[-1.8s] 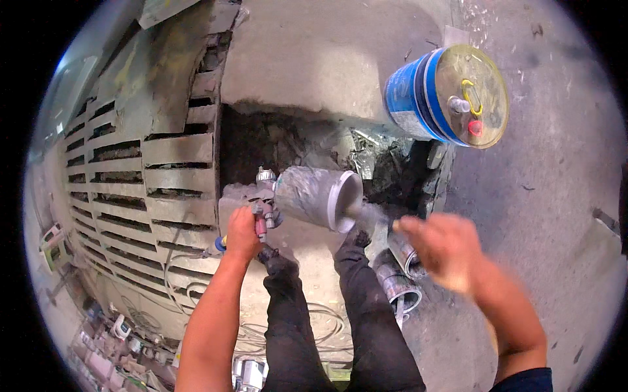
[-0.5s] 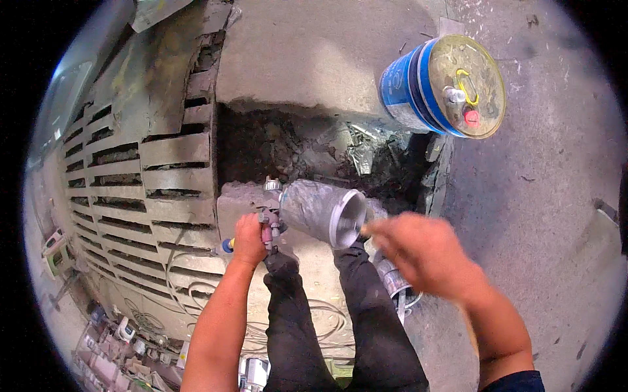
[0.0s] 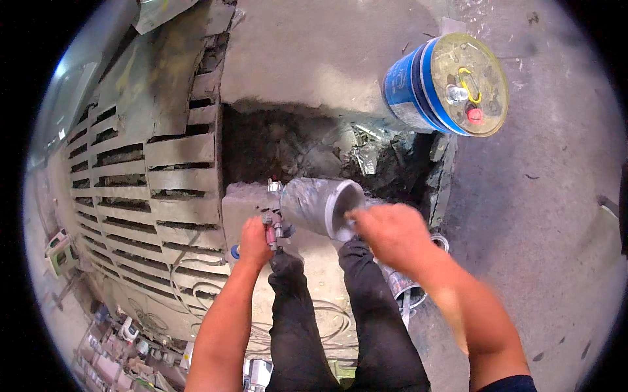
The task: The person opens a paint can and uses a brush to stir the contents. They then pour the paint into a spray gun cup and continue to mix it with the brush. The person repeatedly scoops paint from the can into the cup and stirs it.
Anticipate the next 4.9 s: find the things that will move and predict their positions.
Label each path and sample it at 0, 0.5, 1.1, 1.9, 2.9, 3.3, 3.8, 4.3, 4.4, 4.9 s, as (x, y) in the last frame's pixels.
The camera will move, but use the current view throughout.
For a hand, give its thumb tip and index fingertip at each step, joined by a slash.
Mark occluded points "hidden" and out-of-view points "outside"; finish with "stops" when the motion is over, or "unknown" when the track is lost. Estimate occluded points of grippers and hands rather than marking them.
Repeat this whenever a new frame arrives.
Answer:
spray gun with gray cup: (312, 207) (309, 213) (310, 201) (327, 209) (317, 211) (310, 202) (301, 198) (288, 217) (282, 223) (300, 200)
small paint brush: (350, 220) (355, 219) (362, 219) (363, 193) (376, 199) (379, 193) (372, 221) (424, 194) (408, 204) (366, 242)
round dark cup lid: (285, 230) (286, 236) (289, 237) (294, 252) (286, 241) (281, 231) (268, 224) (302, 237) (309, 239) (341, 250)
left hand: (268, 230)/(271, 221) (268, 237)/(272, 226) (270, 240)/(272, 225) (279, 247)/(280, 236) (268, 240)/(271, 228) (264, 230)/(266, 220) (254, 226)/(257, 216) (266, 238)/(267, 221) (268, 243)/(267, 221) (318, 249)/(316, 249)
right hand: (361, 231)/(353, 219) (348, 215)/(347, 216) (389, 216)/(387, 212) (395, 196)/(385, 191) (415, 224)/(398, 208) (417, 224)/(401, 208) (408, 229)/(402, 221) (428, 208)/(426, 208) (412, 220)/(409, 218) (352, 267)/(354, 254)

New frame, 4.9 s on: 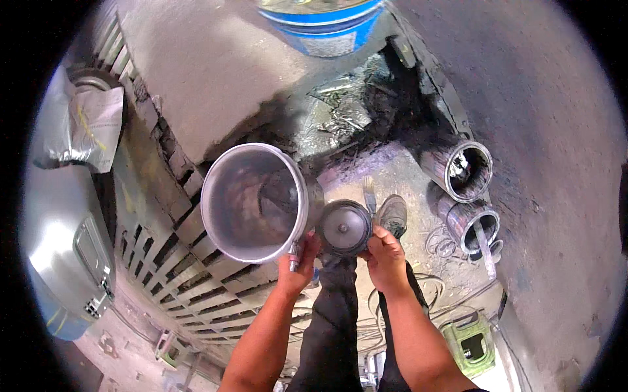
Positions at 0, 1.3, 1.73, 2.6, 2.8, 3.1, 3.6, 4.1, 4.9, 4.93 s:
spray gun with gray cup: (267, 206) (304, 139) (296, 208) (303, 230) (302, 231) (300, 231) (275, 198) (252, 163) (275, 145) (273, 144)
small paint brush: (371, 204) (409, 223) (424, 202) (413, 175) (409, 175) (403, 177) (401, 177) (398, 183) (396, 225) (394, 229)
round dark cup lid: (344, 228) (381, 238) (387, 217) (369, 191) (365, 192) (361, 192) (358, 193) (350, 203) (359, 197) (358, 197)
left hand: (316, 241)/(316, 242) (324, 195)/(313, 188) (307, 237)/(303, 228) (288, 286)/(289, 282) (287, 290)/(289, 285) (288, 290)/(289, 283) (313, 254)/(311, 258) (321, 225)/(320, 230) (330, 216)/(328, 220) (330, 216)/(328, 220)
right hand: (368, 240)/(366, 225) (394, 252)/(399, 238) (403, 234)/(410, 218) (390, 210)/(397, 189) (386, 210)/(392, 190) (382, 210)/(387, 191) (381, 210)/(385, 190) (380, 222)/(384, 203) (398, 223)/(399, 222) (399, 228)/(401, 226)

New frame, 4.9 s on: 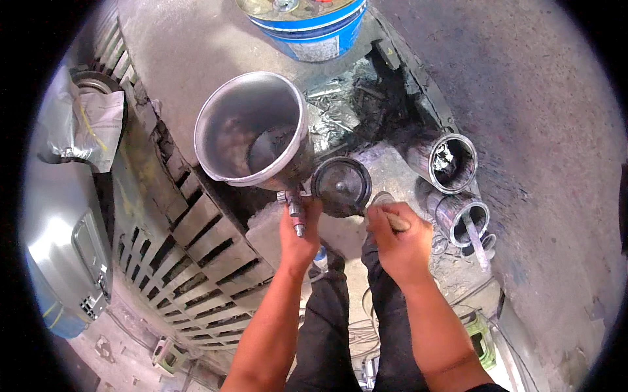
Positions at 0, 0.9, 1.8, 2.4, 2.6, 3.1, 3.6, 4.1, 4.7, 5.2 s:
spray gun with gray cup: (261, 139) (275, 128) (280, 125) (303, 113) (298, 110) (295, 117) (291, 123) (281, 126) (284, 124) (273, 125)
small paint brush: (373, 212) (400, 196) (401, 212) (375, 234) (393, 203) (395, 195) (384, 215) (393, 204) (389, 206) (396, 201)
round dark cup lid: (341, 186) (351, 187) (355, 187) (359, 189) (355, 200) (352, 202) (352, 201) (348, 200) stops
left hand: (314, 204)/(312, 210) (324, 204)/(320, 210) (324, 200)/(322, 205) (328, 198)/(325, 200) (329, 200)/(322, 201) (327, 202)/(321, 201) (326, 203)/(320, 201) (324, 203)/(318, 203) stops
right hand: (377, 210)/(380, 209) (381, 201)/(389, 202) (388, 201)/(394, 205) (371, 228)/(381, 227) (382, 213)/(387, 209) (391, 198)/(393, 193) (383, 214)/(388, 212) (389, 207)/(396, 207) (383, 206)/(388, 206) (398, 199)/(400, 201)

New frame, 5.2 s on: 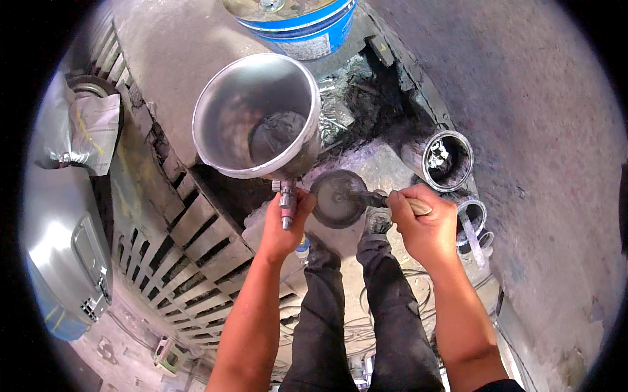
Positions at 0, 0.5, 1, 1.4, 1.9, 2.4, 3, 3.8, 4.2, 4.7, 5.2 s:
spray gun with gray cup: (263, 125) (280, 118) (279, 128) (278, 131) (245, 143) (243, 146) (241, 144) (217, 139) (218, 161) (293, 216) (279, 194)
small paint brush: (386, 201) (372, 219) (386, 195) (380, 195) (370, 194) (364, 203) (352, 228) (395, 113) (436, 148) (474, 187) (499, 219)
round dark cup lid: (339, 198) (344, 205) (343, 201) (339, 199) (333, 198) (331, 193) (328, 192) (314, 181) (318, 199) (380, 232) (475, 210)
left hand: (313, 200)/(307, 202) (316, 203)/(312, 202) (315, 203)/(311, 200) (314, 203)/(309, 204) (308, 206)/(304, 209) (306, 205)/(300, 207) (302, 203)/(297, 205) (281, 193)/(282, 198) (287, 208)/(285, 212) (340, 253)/(339, 253) (321, 239)/(322, 233)
right hand: (387, 199)/(390, 201) (365, 221)/(368, 214) (376, 192)/(376, 198) (379, 203)/(383, 198) (371, 202)/(373, 196) (365, 205)/(370, 205) (356, 228)/(359, 224) (411, 121)/(406, 126) (351, 214)/(350, 206) (405, 248)/(412, 241) (486, 223)/(489, 223)

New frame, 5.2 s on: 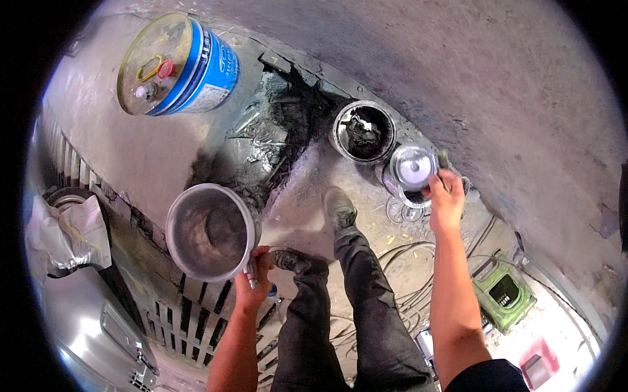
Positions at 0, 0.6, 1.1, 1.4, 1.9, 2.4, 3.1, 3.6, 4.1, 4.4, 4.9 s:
spray gun with gray cup: (218, 233) (209, 215) (199, 199) (200, 194) (209, 197) (241, 214) (304, 146) (312, 146) (237, 179) (194, 224) (198, 204)
small paint brush: (444, 165) (397, 114) (422, 119) (417, 131) (426, 129) (446, 174) (453, 212) (454, 214) (447, 161) (405, 175) (321, 205)
round dark cup lid: (413, 168) (377, 137) (397, 159) (388, 150) (398, 142) (406, 182) (424, 212) (425, 213) (404, 159) (406, 199) (359, 212)
left hand: (266, 256)/(267, 251) (256, 258)/(250, 252) (238, 240)/(236, 240) (233, 235)/(230, 235) (241, 242)/(234, 238) (263, 248)/(259, 249) (291, 217)/(282, 210) (291, 214)/(279, 199) (269, 234)/(264, 231) (247, 255)/(243, 252) (238, 241)/(231, 243)
right hand: (430, 176)/(435, 173) (387, 154)/(390, 143) (394, 153)/(399, 147) (393, 166)/(399, 160) (389, 162)/(393, 157) (414, 201)/(425, 198) (427, 230)/(435, 229) (427, 231)/(436, 229) (417, 180)/(427, 178) (412, 204)/(422, 203) (371, 222)/(381, 219)

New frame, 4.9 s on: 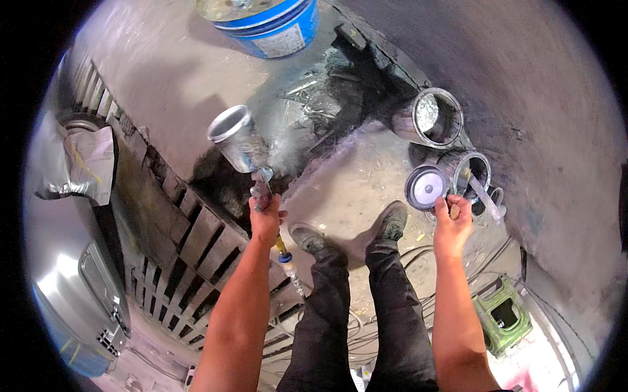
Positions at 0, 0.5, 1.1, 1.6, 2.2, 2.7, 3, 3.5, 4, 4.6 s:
spray gun with gray cup: (242, 145) (202, 166) (179, 218) (256, 176) (271, 172) (260, 164) (274, 161) (280, 168) (292, 180) (298, 180)
small paint brush: (419, 159) (326, 170) (326, 86) (397, 29) outside outside outside (211, 65) (254, 151) (268, 152)
round dark cup lid: (428, 188) (292, 191) (242, 189) hidden hidden (278, 196) (284, 201) (292, 212) (307, 227) (312, 229)
large blue metal can: (261, 24) (261, 24) (261, 24) (261, 24) (264, 2) (257, 3) (247, 7) (237, 64) (262, 90) (272, 88)
left hand: (278, 197)/(267, 198) (249, 221)/(256, 225) (230, 212)/(234, 213) (274, 215)/(268, 204) (278, 211)/(272, 211) (266, 209)/(263, 207) (272, 219)/(269, 213) (284, 226)/(279, 220) (296, 232)/(296, 230) (301, 230)/(302, 230)
right hand: (439, 199)/(446, 199) (322, 206)/(333, 195) (345, 109)/(346, 99) (391, 48)/(403, 59) outside outside outside (226, 82)/(228, 84) (263, 159)/(268, 154) (277, 159)/(280, 153)

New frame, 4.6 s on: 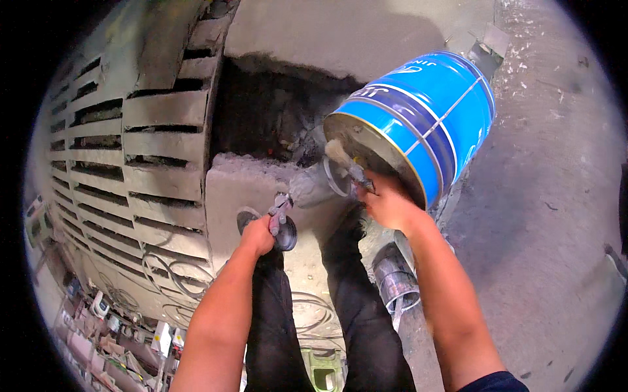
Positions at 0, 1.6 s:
spray gun with gray cup: (314, 184) (333, 179)
small paint brush: (355, 171) (544, 107)
large blue metal can: (414, 132) (489, 88)
left hand: (273, 225)/(271, 222) (282, 216)/(285, 204)
right hand: (359, 191)/(360, 184) (540, 112)/(544, 115)

